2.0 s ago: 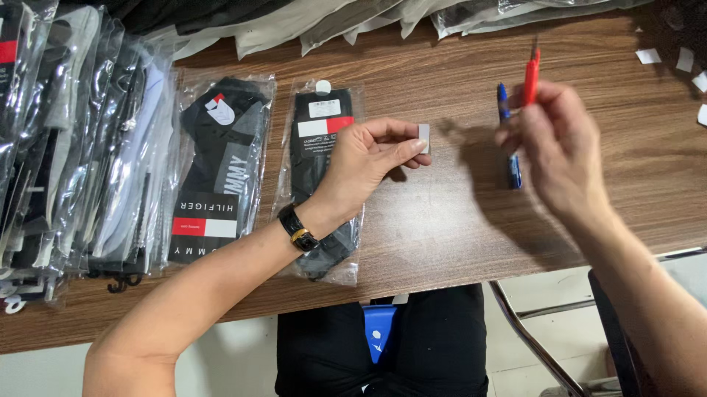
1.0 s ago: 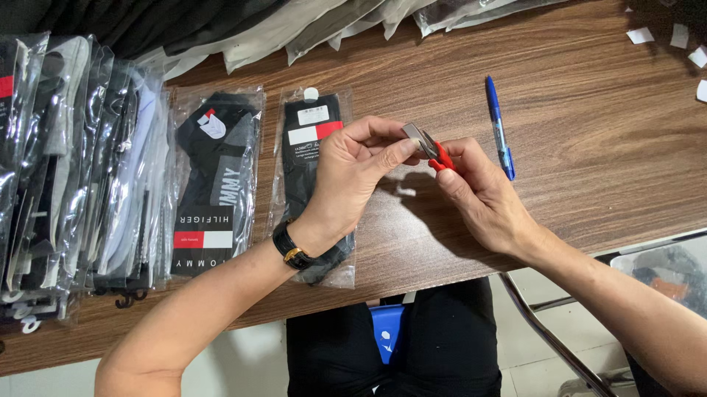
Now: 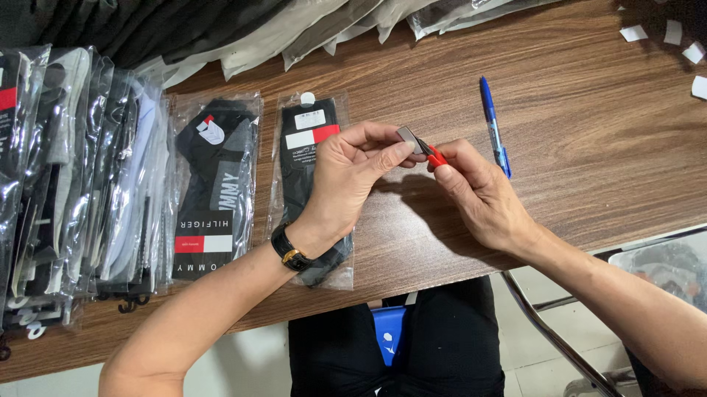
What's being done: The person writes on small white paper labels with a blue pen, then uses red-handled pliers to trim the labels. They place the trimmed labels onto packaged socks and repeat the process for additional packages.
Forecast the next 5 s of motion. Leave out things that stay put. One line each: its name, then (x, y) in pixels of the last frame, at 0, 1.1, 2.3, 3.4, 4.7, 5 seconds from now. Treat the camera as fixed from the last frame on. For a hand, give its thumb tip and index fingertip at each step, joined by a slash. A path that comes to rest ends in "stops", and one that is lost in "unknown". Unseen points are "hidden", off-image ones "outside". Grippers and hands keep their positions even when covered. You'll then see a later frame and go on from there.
red thread snips: (436, 159) (452, 140) (439, 162) (457, 135) (434, 165) (435, 165)
small white paper label: (409, 139) (411, 138) (418, 159) (413, 146) stops
left hand: (402, 149)/(405, 137) (401, 150)/(413, 141) (408, 159)/(416, 155) (409, 153)/(415, 144) (400, 148)/(398, 140) (401, 151)/(399, 142)
right hand: (439, 172)/(429, 165) (460, 152)/(441, 154) (447, 163)/(429, 173) (468, 136)/(442, 150) (443, 170)/(424, 184) (445, 166)/(424, 185)

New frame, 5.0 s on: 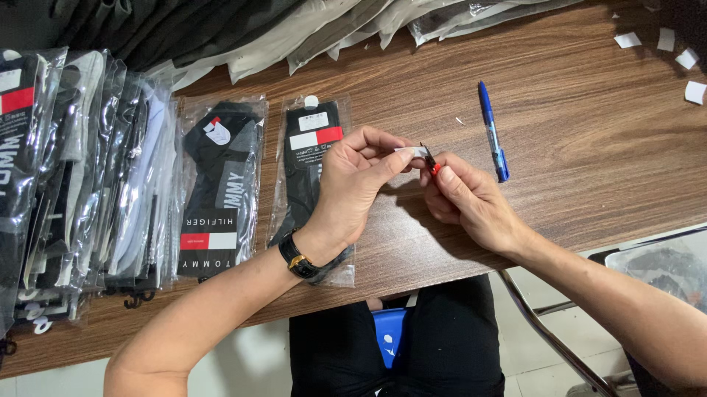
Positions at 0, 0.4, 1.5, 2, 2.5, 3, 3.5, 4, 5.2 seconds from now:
red thread snips: (435, 169) (432, 170) (432, 170) (436, 169) (440, 171) (441, 172) (441, 171) (501, 126) (576, 100)
small white paper label: (411, 152) (407, 157) (407, 155) (410, 156) (413, 161) (414, 162) (412, 162) (402, 156) (335, 91)
left hand: (403, 155)/(401, 147) (409, 162)/(412, 146) (410, 163)/(418, 159) (410, 165)/(418, 160) (417, 170)/(422, 166) (417, 171)/(421, 172) (416, 172)/(420, 170) (409, 164)/(405, 164) (343, 97)/(339, 97)
right hand: (445, 170)/(425, 188) (444, 174)/(425, 190) (441, 173)/(425, 190) (447, 173)/(429, 187) (450, 172)/(439, 193) (448, 173)/(439, 194) (449, 173)/(438, 193) (480, 135)/(500, 132) (360, 107)/(362, 61)

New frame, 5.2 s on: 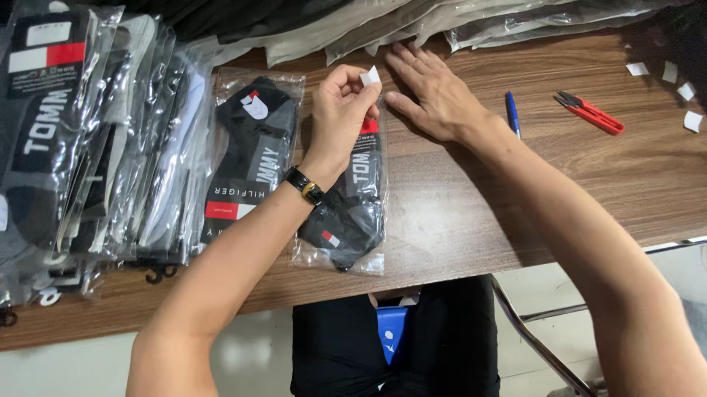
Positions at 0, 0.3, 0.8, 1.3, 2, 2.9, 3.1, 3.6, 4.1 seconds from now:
blue pen: (515, 125) (515, 125) (515, 125) (515, 125) (570, 130) (693, 185) (639, 185) (596, 155) (538, 125)
small white paper label: (370, 77) (370, 74) (360, 73) (395, 112) (446, 169) (431, 177) (433, 179) (445, 173) (453, 175)
left hand: (377, 84)/(373, 83) (374, 79)/(374, 80) (364, 75)/(363, 81) (425, 133)/(428, 127) (420, 163)/(431, 152) (430, 179)/(428, 168) (431, 184)/(430, 168) (427, 216)/(450, 177) (433, 212)/(451, 178)
right hand: (390, 97)/(394, 51) (448, 230)/(431, 164) (440, 125)/(423, 82) (495, 283)/(513, 281) (541, 140)/(533, 149) (612, 157)/(608, 159) (596, 142)/(539, 159) (508, 158)/(510, 160) (481, 167)/(487, 167)

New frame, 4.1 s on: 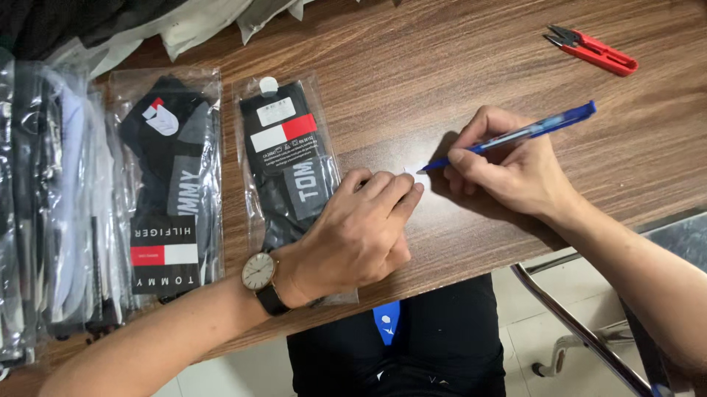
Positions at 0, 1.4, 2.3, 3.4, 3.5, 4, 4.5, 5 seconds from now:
blue pen: (508, 138) (486, 163) (496, 155) (501, 157) (502, 157) (504, 158) (502, 159) (519, 136)
left hand: (397, 227)/(414, 184) (385, 238)/(410, 182) (386, 233)/(410, 183) stops
right hand: (453, 158)/(461, 154) (434, 176)/(451, 165) (446, 162)/(465, 155) (449, 170)/(468, 165) (448, 171)/(468, 165) (450, 175)/(468, 172) (447, 182)/(465, 176) (462, 148)/(478, 145)

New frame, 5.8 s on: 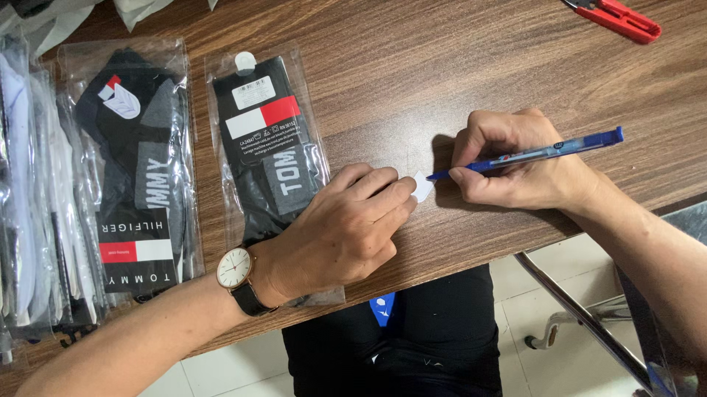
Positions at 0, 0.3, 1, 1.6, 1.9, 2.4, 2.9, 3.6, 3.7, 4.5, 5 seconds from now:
blue pen: (526, 157) (525, 157) (517, 157) (534, 142) (514, 156) (511, 160) (508, 162) (510, 160) (507, 162) stops
left hand: (395, 227)/(411, 205) (395, 227)/(411, 205) (394, 229)/(415, 198) (372, 242)/(414, 191) (377, 260)/(418, 188) (377, 258)/(417, 188) (374, 253)/(418, 189) (375, 251)/(418, 188) (375, 252)/(419, 189) (375, 219)/(409, 174) (375, 220)/(409, 165)
right hand: (452, 181)/(471, 173) (451, 182)/(471, 173) (447, 177)/(465, 166) (460, 151)/(476, 149) (443, 162)/(463, 157) (441, 165)/(463, 159) (440, 168)/(462, 162) (439, 168)/(460, 162) (439, 170)/(460, 164) (437, 182)/(458, 171) (435, 184)/(455, 175)

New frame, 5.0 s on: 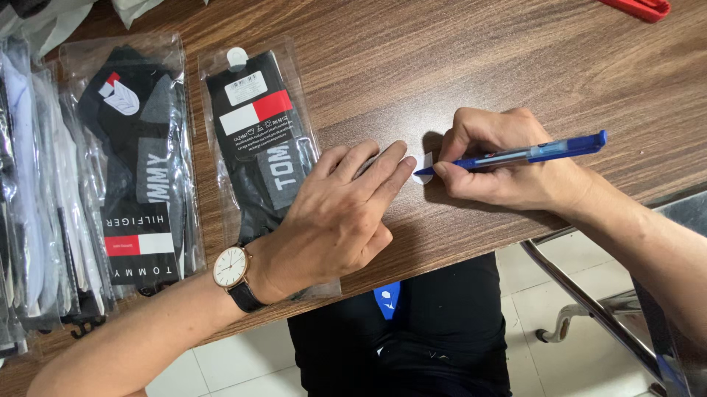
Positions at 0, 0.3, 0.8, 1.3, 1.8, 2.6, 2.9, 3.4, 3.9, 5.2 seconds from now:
blue pen: (510, 157) (512, 156) (516, 151) (519, 147) (520, 149) (521, 148) (521, 149) (524, 142) (524, 144) (522, 155)
left hand: (375, 214)/(409, 158) (376, 219)/(406, 158) (380, 220)/(405, 160) (379, 218)/(406, 160) (384, 218)/(412, 163) (380, 219)/(408, 170) (383, 219)/(409, 171) (381, 218)/(407, 170) (382, 218)/(411, 169) (389, 234)/(412, 181)
right hand: (437, 176)/(457, 167) (437, 178)/(461, 170) (443, 177)/(466, 170) (447, 177)/(470, 171) (450, 176)/(470, 170) (447, 173)/(467, 165) (448, 170)/(466, 163) (450, 153)/(472, 149) (449, 156)/(472, 151) (447, 175)/(467, 168)

